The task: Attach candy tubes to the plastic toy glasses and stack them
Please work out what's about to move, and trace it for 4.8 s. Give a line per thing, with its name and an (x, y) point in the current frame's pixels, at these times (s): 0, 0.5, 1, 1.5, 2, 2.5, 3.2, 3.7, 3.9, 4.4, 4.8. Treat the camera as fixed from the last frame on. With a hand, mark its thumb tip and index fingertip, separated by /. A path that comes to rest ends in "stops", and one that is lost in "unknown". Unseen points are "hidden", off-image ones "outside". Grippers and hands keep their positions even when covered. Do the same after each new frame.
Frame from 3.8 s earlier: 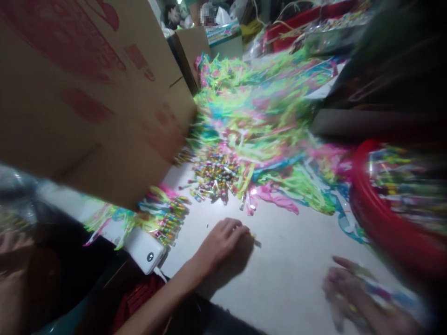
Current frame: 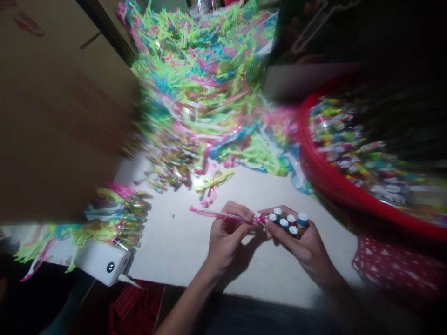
bunch of candy tubes: (286, 221) (283, 224) (284, 221) (301, 213) (275, 225) (255, 238) (255, 232) (268, 212) (277, 207) (283, 209) (284, 211)
pink toy glasses: (225, 217) (236, 209) (235, 207) (247, 191) (229, 218) (231, 214) (219, 226) (247, 236) stops
pink toy glasses: (208, 195) (208, 195) (208, 195) (208, 195) (208, 195) (208, 195) (205, 190) (193, 185) (200, 198) (253, 210) (255, 210)
left hand: (257, 224)/(247, 225) (256, 215)/(246, 212) (256, 212)/(245, 209) (230, 211)/(230, 209) (232, 213)/(236, 217) (205, 201)/(210, 195) (197, 202)/(195, 203) (187, 192)/(189, 182) (205, 199)/(201, 196) (248, 215)/(253, 211) (249, 214)/(252, 206)
right hand: (264, 221)/(259, 216) (262, 222)/(265, 234) (258, 221)/(261, 229) (277, 208)/(275, 204) (253, 224)/(258, 231) (243, 239)/(243, 226) (253, 231)/(240, 235) (255, 213)/(251, 201) (262, 209)/(262, 199) (265, 208)/(263, 204) (266, 208)/(266, 205)

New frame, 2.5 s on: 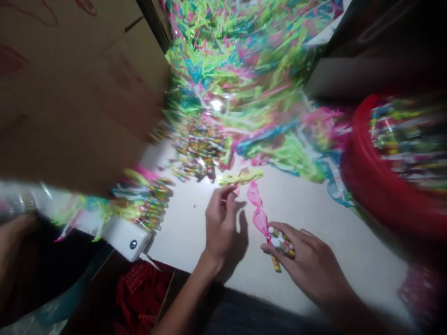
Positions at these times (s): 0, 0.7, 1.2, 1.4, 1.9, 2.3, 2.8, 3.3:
bunch of candy tubes: (281, 242) (283, 235) (301, 216) (314, 214) (322, 217) (321, 219) (310, 220) (320, 224)
pink toy glasses: (258, 212) (246, 222) (277, 238) stops
pink toy glasses: (237, 187) (231, 183) (232, 176) (242, 190) (287, 212) (288, 213) (283, 212) (288, 215)
left hand: (235, 195)/(239, 190) (221, 194)/(219, 195) (228, 182)/(223, 173) (247, 192)/(240, 188) (282, 216)/(286, 213) (281, 216)/(285, 208) (275, 215)/(279, 208) (281, 220)/(281, 210)
right hand: (267, 240)/(268, 227) (281, 233)/(266, 235) (288, 216)/(280, 202) (297, 212)/(294, 202) (301, 212)/(296, 207) (302, 212)/(297, 209) (292, 214)/(291, 215) (294, 219)/(294, 220)

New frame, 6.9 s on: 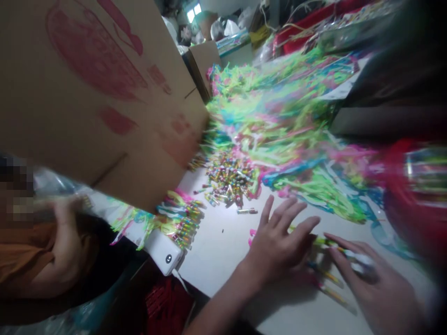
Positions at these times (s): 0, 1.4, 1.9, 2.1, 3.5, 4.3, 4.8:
bunch of candy tubes: (353, 259) hidden (319, 194) (325, 201) (318, 199) (319, 207) (310, 211)
yellow toy glasses: (312, 239) (288, 242) stops
pink toy glasses: hidden (283, 190) (286, 187) (280, 184) (276, 183) (264, 190) (263, 189)
left hand: (306, 240)/(311, 219) (289, 195)/(287, 198) (298, 194)/(294, 186) (301, 196)/(295, 192) (290, 188)/(286, 186) (289, 194)/(281, 195) (289, 195)/(280, 199)

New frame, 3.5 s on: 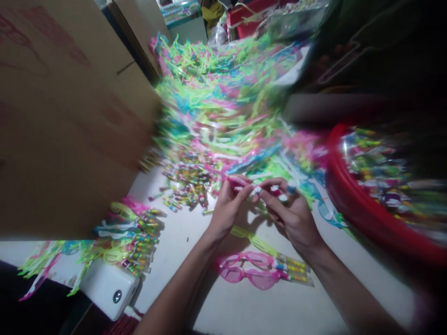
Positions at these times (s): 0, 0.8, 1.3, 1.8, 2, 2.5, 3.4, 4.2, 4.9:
bunch of candy tubes: (279, 194) (281, 203) (272, 207) (272, 205) (270, 207) (268, 211) (320, 226) (288, 250) (284, 250)
pink toy glasses: (237, 182) (225, 192) (224, 191) (228, 191) (229, 191) (228, 192) (260, 207) (245, 230) (245, 251)
left hand: (253, 185)/(249, 183) (252, 192)/(244, 194) (252, 192)/(244, 197) (254, 197)/(250, 201) (254, 198)/(249, 202) (254, 201)/(245, 202) (245, 248)/(249, 230) (232, 262)/(233, 252) (249, 294)/(261, 278)
right hand: (260, 192)/(260, 188) (257, 199)/(256, 192) (257, 205)/(255, 192) (257, 204)/(258, 193) (256, 205)/(257, 194) (258, 204)/(256, 193) (290, 217)/(293, 219) (293, 253)/(268, 238) (298, 255)/(275, 248)

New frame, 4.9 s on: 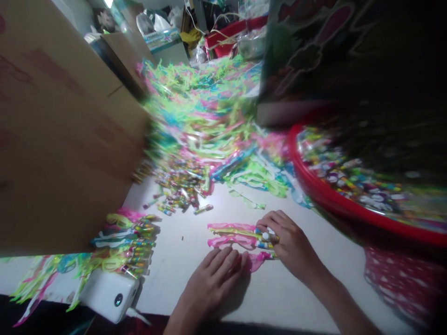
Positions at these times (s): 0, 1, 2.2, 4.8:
bunch of candy tubes: (266, 234) (273, 219) (293, 270) hidden
green toy glasses: (247, 199) (247, 198) (253, 272) (243, 237)
candy tube: (203, 209) (203, 209) (203, 209) (233, 230)
left hand: (238, 273)/(247, 259) (226, 263)/(241, 241) (249, 288)/(255, 274) (233, 230)/(228, 215)
right hand: (278, 237)/(258, 233) (271, 218)/(258, 208) (258, 268)/(249, 247) unknown

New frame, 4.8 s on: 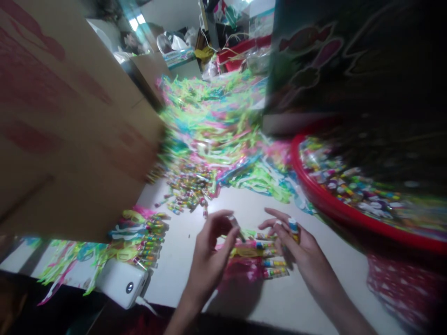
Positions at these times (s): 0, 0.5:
candy tube: (236, 228) (200, 215)
left hand: (236, 227)/(232, 214) (206, 213)/(206, 212)

